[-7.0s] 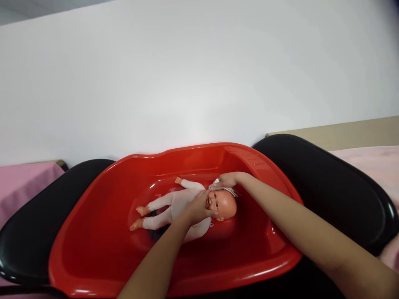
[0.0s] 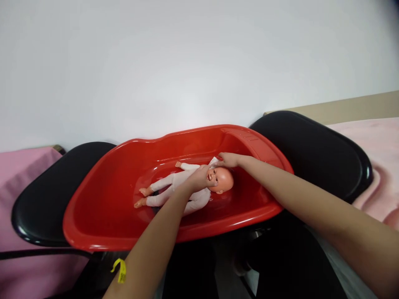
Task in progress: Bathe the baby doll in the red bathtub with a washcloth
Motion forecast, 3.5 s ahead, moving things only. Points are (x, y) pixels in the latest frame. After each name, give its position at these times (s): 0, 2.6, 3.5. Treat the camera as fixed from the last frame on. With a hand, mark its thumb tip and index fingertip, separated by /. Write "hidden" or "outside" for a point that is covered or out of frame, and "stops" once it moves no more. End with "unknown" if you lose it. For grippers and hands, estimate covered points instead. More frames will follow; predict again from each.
right hand: (214, 163)/(218, 159) (210, 165)/(221, 170) (207, 161)/(214, 169)

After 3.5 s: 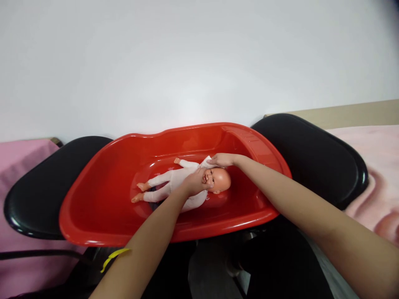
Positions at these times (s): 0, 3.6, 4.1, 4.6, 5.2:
white washcloth: (208, 162) (220, 171) (220, 166) (220, 162) (215, 158)
right hand: (206, 161)/(212, 169) (224, 188)/(213, 172) unknown

